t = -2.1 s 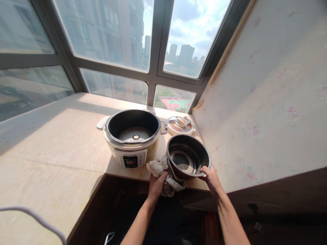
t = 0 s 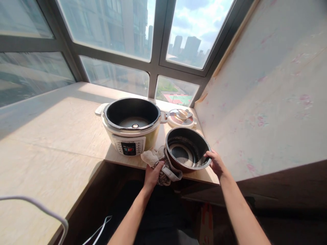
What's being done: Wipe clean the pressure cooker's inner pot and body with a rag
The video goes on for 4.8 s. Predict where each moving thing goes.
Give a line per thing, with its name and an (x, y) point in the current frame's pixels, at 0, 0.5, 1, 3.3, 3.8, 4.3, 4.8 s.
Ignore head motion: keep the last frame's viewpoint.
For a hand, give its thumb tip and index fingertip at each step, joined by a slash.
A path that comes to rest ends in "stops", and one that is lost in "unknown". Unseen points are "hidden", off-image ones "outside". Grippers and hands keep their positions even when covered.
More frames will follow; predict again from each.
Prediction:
gold inner pot with black interior: (187, 150) (187, 149) (188, 152) (191, 150) (190, 151) (192, 152) (194, 152)
beige patterned rag: (162, 165) (158, 158) (161, 162) (166, 161) (168, 163) stops
left hand: (163, 161)/(160, 157) (162, 155)/(157, 150) (164, 158)/(158, 149) (166, 158)/(164, 153) stops
right hand: (203, 155)/(204, 152) (206, 159)/(210, 155) (197, 165)/(197, 159) (205, 144)/(205, 142) (205, 162)/(205, 153) (208, 147)/(198, 139) (203, 140)/(203, 134)

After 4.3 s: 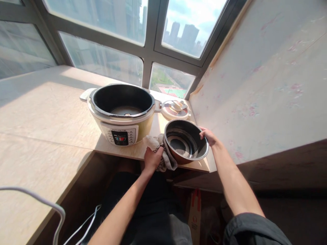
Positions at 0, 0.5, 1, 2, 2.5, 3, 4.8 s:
gold inner pot with black interior: (185, 142) (187, 142) (188, 143) (185, 144) (187, 147) (208, 136) (192, 132)
beige patterned rag: (161, 152) (162, 152) (163, 152) (160, 153) (155, 154) (170, 171) (166, 183)
left hand: (161, 147)/(160, 145) (162, 149)/(160, 144) (163, 151)/(160, 144) (159, 149)/(157, 145) (155, 149)/(156, 148) (177, 165)/(173, 157) (164, 170)/(167, 170)
right hand: (201, 137)/(192, 130) (196, 131)/(197, 126) (199, 155)/(203, 139) (199, 145)/(200, 144) (202, 155)/(202, 154) (202, 150)/(194, 146) (206, 144)/(211, 143)

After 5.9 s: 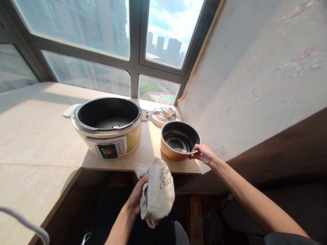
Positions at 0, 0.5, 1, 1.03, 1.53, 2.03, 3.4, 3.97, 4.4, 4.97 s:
beige patterned rag: (159, 190) (158, 188) (164, 174) (165, 174) (187, 176) (192, 154) (175, 143) (182, 133) (167, 137) (184, 138)
right hand: (192, 150)/(195, 148) (193, 151)/(196, 149) (203, 159)/(203, 154) (204, 161)/(203, 154) (188, 190)/(185, 157) (190, 151)/(192, 137) (175, 145)/(170, 143) (188, 132)/(178, 125) (168, 134)/(166, 130) (185, 133)/(184, 134)

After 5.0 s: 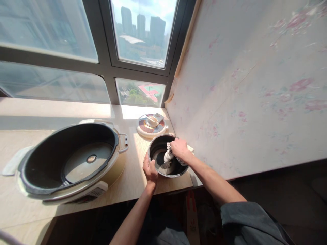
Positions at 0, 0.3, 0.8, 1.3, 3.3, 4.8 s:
beige patterned rag: (173, 154) (171, 169) (172, 149) hidden (132, 169) (147, 164)
right hand: (174, 149)/(173, 148) (164, 172)/(163, 168) (162, 151)/(160, 151) unknown

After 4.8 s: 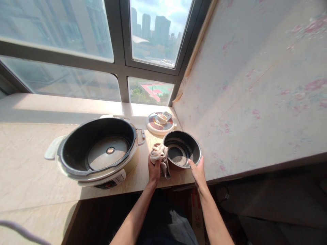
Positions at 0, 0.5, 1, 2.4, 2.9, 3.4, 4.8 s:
beige patterned rag: (159, 157) (157, 150) (160, 164) (117, 189) (59, 122) (108, 130) (121, 158)
left hand: (161, 155)/(158, 153) (158, 145)/(154, 142) (158, 162)/(155, 150) (116, 192)/(100, 181) (60, 125)/(41, 111) (102, 136)/(113, 129) (128, 146)/(129, 144)
right hand: (190, 158)/(200, 154) (189, 161)/(201, 155) (189, 158)/(192, 153) (163, 177)/(167, 172) (133, 128)/(135, 121) (125, 128)/(125, 124) (123, 125)/(126, 121)

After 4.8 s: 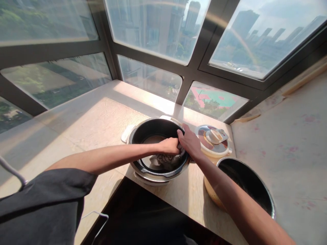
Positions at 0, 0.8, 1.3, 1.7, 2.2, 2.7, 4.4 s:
beige patterned rag: (166, 161) (143, 139) (164, 161) (175, 147) (157, 134) (132, 126) (127, 148)
left hand: (176, 153)/(176, 150) (150, 150)/(151, 154) (169, 162)/(174, 158) (178, 143)/(180, 138) (159, 123)/(165, 118) (129, 118)/(133, 112) (130, 147)/(128, 142)

